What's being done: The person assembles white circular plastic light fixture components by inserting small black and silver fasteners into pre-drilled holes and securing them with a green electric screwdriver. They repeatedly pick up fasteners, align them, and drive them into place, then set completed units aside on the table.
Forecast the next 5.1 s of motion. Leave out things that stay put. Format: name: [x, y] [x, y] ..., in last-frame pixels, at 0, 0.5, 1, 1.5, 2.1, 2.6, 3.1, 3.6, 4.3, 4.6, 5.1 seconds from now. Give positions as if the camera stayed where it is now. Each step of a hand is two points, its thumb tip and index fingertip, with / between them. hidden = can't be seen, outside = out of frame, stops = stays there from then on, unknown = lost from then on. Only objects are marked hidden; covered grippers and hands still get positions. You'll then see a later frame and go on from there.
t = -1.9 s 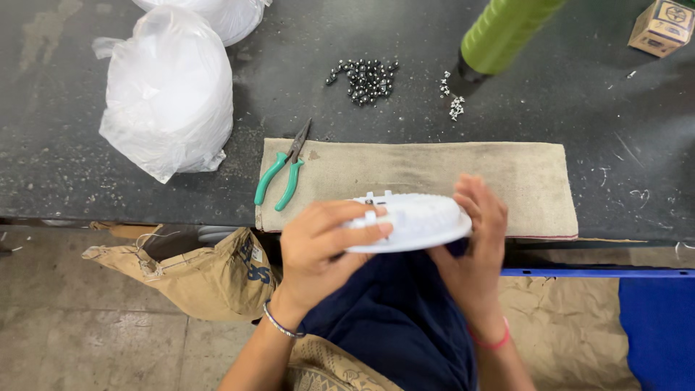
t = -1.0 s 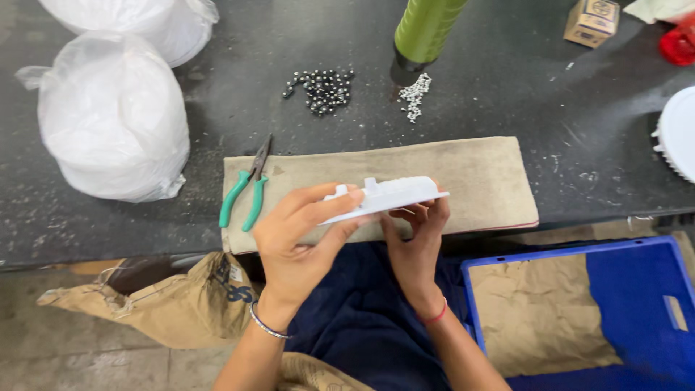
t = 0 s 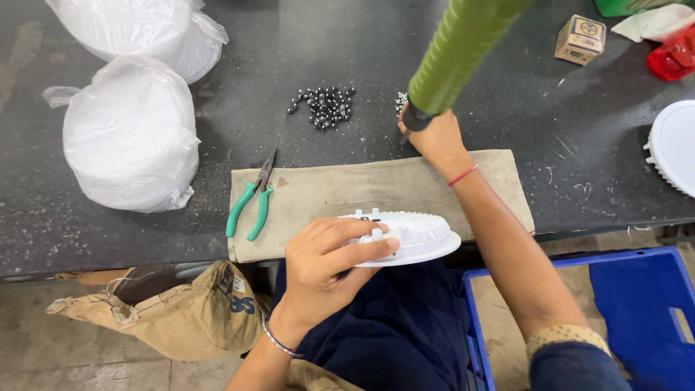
white round light fixture housing: [396, 239] [386, 236] [371, 237] [367, 232] [379, 228] [375, 230] [367, 236] [365, 237] [356, 239] [350, 238] [342, 250]
green electric screwdriver: [454, 54] [454, 54] [454, 54] [454, 54] [455, 20] [600, 155] [579, 156] [578, 165] [569, 184] [553, 190] [556, 112]
small silver screw: [401, 129] [409, 219] [377, 252] [372, 246] hidden hidden hidden hidden [356, 246] [348, 245] [342, 255]
left hand: [381, 260]/[390, 243] [374, 261]/[381, 246] [365, 258]/[366, 240] [366, 251]/[364, 231] [369, 245]/[369, 221] [368, 247]/[371, 227] [362, 252]/[365, 233] [362, 256]/[364, 235] [359, 248]/[335, 201] [354, 248]/[322, 196] [337, 264]/[326, 231]
right hand: [402, 123]/[406, 119] [422, 226]/[413, 214] [394, 260]/[379, 249] [395, 250]/[379, 243] [377, 80]/[390, 43] [517, 190]/[496, 218] [460, 201]/[458, 231] [456, 205]/[458, 232] [430, 215]/[439, 243] [412, 211]/[427, 231] [418, 141]/[432, 175]

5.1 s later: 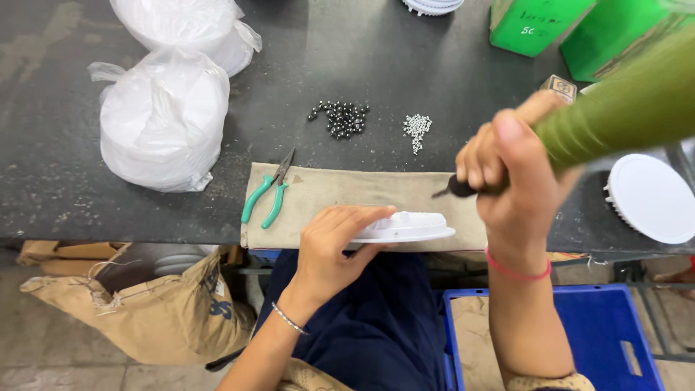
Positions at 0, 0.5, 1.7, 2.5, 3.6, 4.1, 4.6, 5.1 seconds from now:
white round light fixture housing: [396, 228] [372, 200] [388, 230] [385, 235] [401, 224] stops
green electric screwdriver: [592, 125] [428, 50] stops
small silver screw: hidden hidden hidden hidden hidden hidden [406, 152] [420, 152]
left hand: [385, 243]/[388, 207] [339, 210]/[322, 184] [370, 256]/[371, 210] [379, 258]/[389, 241] [380, 244]/[396, 228] stops
right hand: [506, 123]/[507, 155] [448, 205]/[450, 167] [414, 243]/[415, 218] [402, 258]/[391, 224] [419, 156]/[424, 154] [413, 151]/[418, 152] [412, 151]/[420, 151] [426, 150]/[422, 150]

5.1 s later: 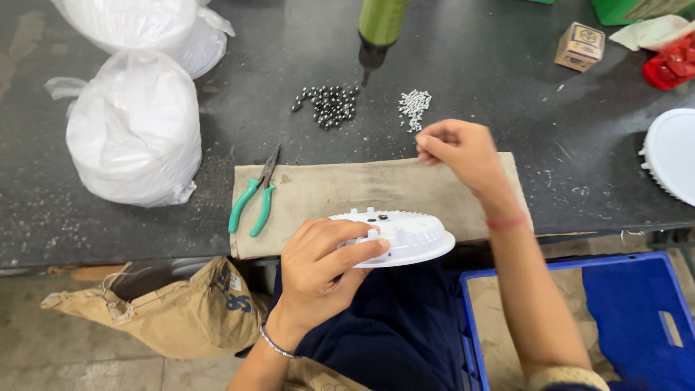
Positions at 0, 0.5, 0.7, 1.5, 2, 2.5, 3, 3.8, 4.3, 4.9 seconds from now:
white round light fixture housing: [391, 238] [385, 239] [382, 241] [377, 235] [380, 234] [379, 233] [387, 232] stops
green electric screwdriver: [381, 27] [381, 27] [381, 27] [381, 27] [381, 27] [381, 27] [541, 39] [599, 218] [590, 206] [567, 183]
small silver screw: [417, 139] [394, 256] [392, 254] [384, 242] [390, 243] [389, 239] [389, 237] hidden hidden [386, 237]
left hand: [369, 261]/[381, 242] [369, 262]/[380, 244] [369, 262]/[376, 238] [370, 251]/[360, 228] [372, 251]/[363, 228] [373, 250]/[365, 229] [374, 244]/[365, 218] [373, 250]/[384, 230] [374, 250]/[385, 230] [381, 241]/[354, 193]
right hand: [423, 137]/[419, 137] [410, 262]/[396, 250] [413, 260]/[395, 249] [408, 245]/[391, 236] [409, 245]/[396, 239] [411, 243]/[396, 233] [473, 77]/[517, 40] [582, 194]/[529, 222] [559, 191]/[521, 217] [506, 177]/[510, 213]

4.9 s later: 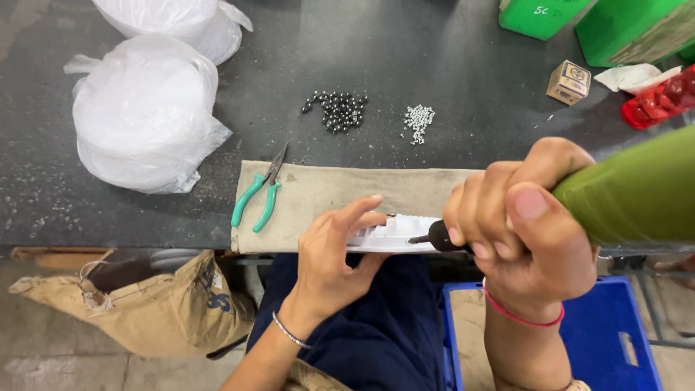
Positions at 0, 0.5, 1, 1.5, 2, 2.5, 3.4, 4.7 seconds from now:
white round light fixture housing: [400, 234] [398, 227] [369, 240] [343, 239] [403, 243] [644, 229] [661, 192] [626, 178]
green electric screwdriver: [608, 198] [642, 164] [535, 81] [502, 84] [491, 33] stops
left hand: [388, 245]/[372, 196] [380, 246]/[390, 211] [352, 252]/[352, 228] [315, 246]/[319, 225] [411, 277]/[440, 273] [347, 261]/[353, 225] [345, 251]/[352, 227] [318, 53]/[307, 39]
right hand: [531, 191]/[529, 224] [538, 153]/[533, 188] [463, 93]/[468, 108] [496, 134]/[501, 105] [482, 244]/[448, 233] [675, 256]/[679, 245] outside [392, 82]/[390, 81]

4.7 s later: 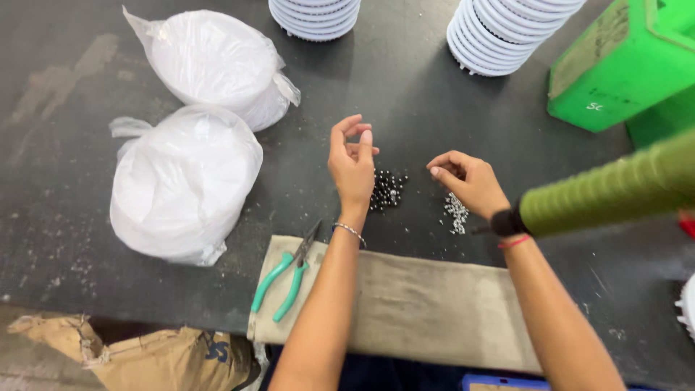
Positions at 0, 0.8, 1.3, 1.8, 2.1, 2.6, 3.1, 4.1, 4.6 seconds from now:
stack of white round housings: [315, 16] outside outside outside [340, 11] [383, 88] [397, 102] [380, 163] [380, 163]
white round light fixture housing: hidden outside outside outside outside [370, 47] [383, 60] [368, 57] [290, 245]
left hand: [365, 135]/[356, 120] [313, 33]/[282, 27] [305, 20]/[277, 8] [314, 22]/[285, 5] [326, 52]/[297, 36] [359, 121]/[328, 106] [379, 145]/[356, 134] [323, 28]/[295, 13] [213, 229]/[192, 215]
right hand: [438, 170]/[435, 167] [510, 156]/[508, 152] [511, 156]/[509, 153] [515, 155]/[512, 150] [519, 153]/[516, 150] [519, 164]/[517, 161] [518, 159]/[514, 160] [511, 159]/[507, 158] [624, 233]/[624, 228]

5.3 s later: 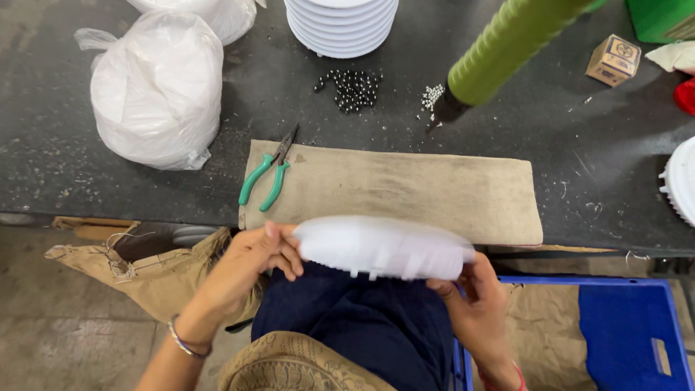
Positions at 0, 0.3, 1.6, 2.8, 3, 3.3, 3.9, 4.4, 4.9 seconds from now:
green electric screwdriver: [505, 49] [505, 49] [505, 49] [545, 81] [542, 127] [537, 138] [510, 97] [512, 109] [486, 108]
white round light fixture housing: [382, 248] [384, 246] [387, 193] [389, 189] [388, 188] stops
left hand: [274, 223]/[312, 229] [320, 243]/[329, 239] [369, 252]/[334, 174] [377, 246]/[338, 168] stops
right hand: [435, 273]/[445, 251] [436, 269]/[432, 253] [441, 197]/[449, 177] [480, 53]/[481, 73] [462, 114]/[463, 131] [453, 126]/[457, 143] [445, 90]/[447, 108] [431, 107]/[432, 126] [410, 113]/[415, 125]

